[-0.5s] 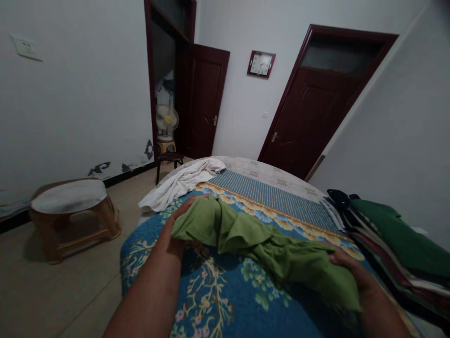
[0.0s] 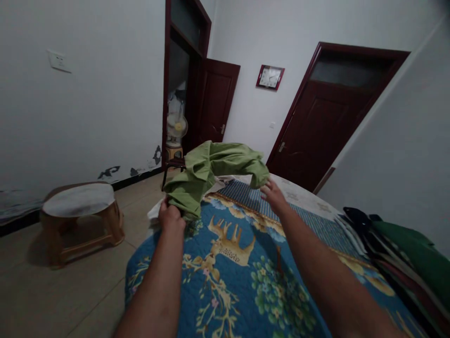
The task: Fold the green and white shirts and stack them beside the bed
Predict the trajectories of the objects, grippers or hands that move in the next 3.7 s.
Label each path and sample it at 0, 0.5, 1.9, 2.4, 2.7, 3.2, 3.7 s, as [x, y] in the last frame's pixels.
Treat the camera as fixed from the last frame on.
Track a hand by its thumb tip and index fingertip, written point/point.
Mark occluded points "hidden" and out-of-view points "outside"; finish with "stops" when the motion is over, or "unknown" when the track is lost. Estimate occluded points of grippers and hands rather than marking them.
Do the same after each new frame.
light green shirt: [213, 161] hidden [221, 184] stops
dark green printed shirt: [415, 252] [415, 252] [415, 252] [438, 261] [423, 236] [291, 221] [269, 241]
right hand: [262, 188]/[266, 178] [253, 233]/[248, 225] [413, 283]/[441, 274] outside outside [350, 227]/[339, 223] [278, 272]/[281, 247]

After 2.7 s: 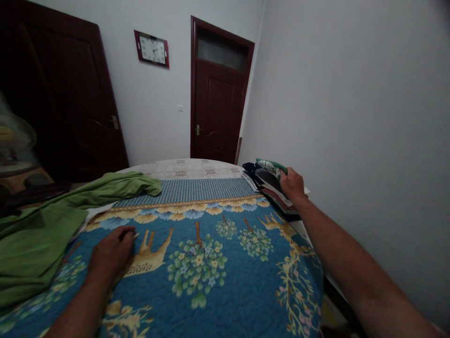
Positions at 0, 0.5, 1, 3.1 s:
dark green printed shirt: [273, 168] [202, 200] [189, 228] [191, 229]
left hand: [134, 232]/[135, 230] [175, 223]/[188, 225] [172, 228]/[171, 227] [133, 231]/[129, 226]
right hand: [281, 171]/[281, 174] [229, 184]/[223, 185] [191, 255]/[192, 230] [259, 203]/[257, 202]

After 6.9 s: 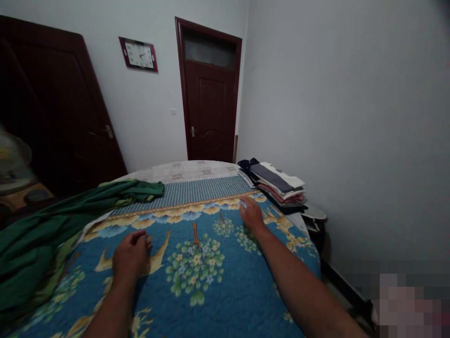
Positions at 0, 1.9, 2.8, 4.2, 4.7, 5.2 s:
gray and white striped shirt: [276, 177] [183, 234] [194, 233] [196, 232] [194, 234] [191, 236]
left hand: [147, 234]/[148, 233] [166, 236]/[165, 236] [151, 242]/[150, 232] unknown
right hand: [243, 206]/[239, 199] [205, 225]/[207, 216] [233, 209]/[233, 210] [245, 205]/[246, 201] unknown

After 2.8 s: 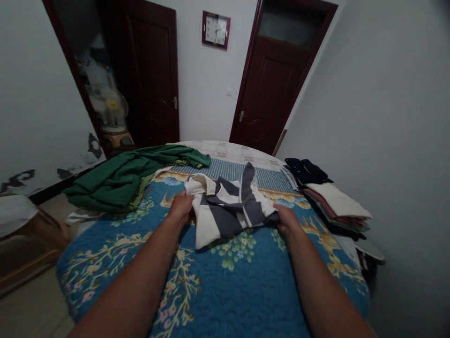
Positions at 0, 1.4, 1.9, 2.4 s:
right hand: [272, 200]/[272, 201] [286, 201]/[287, 198] unknown

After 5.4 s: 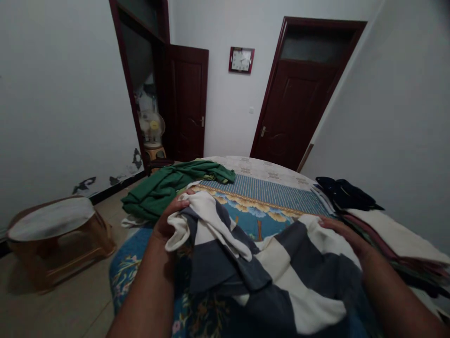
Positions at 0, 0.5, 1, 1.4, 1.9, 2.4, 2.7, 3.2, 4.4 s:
gray and white striped shirt: [264, 263] [203, 164] [192, 169] [190, 173] stops
navy polo shirt: [346, 194] [346, 194] [346, 194] [346, 194] [346, 194] [346, 194] [346, 194] [346, 194] [278, 231]
left hand: [187, 202]/[190, 197] [181, 171]/[177, 168] [164, 160]/[162, 155] [157, 186]/[156, 183] unknown
right hand: [316, 221]/[308, 219] [247, 162]/[250, 155] [259, 229]/[254, 227] [264, 233]/[257, 231] [363, 238]/[364, 226] [385, 249]/[405, 244] [353, 230]/[357, 217] [335, 206]/[344, 201] unknown

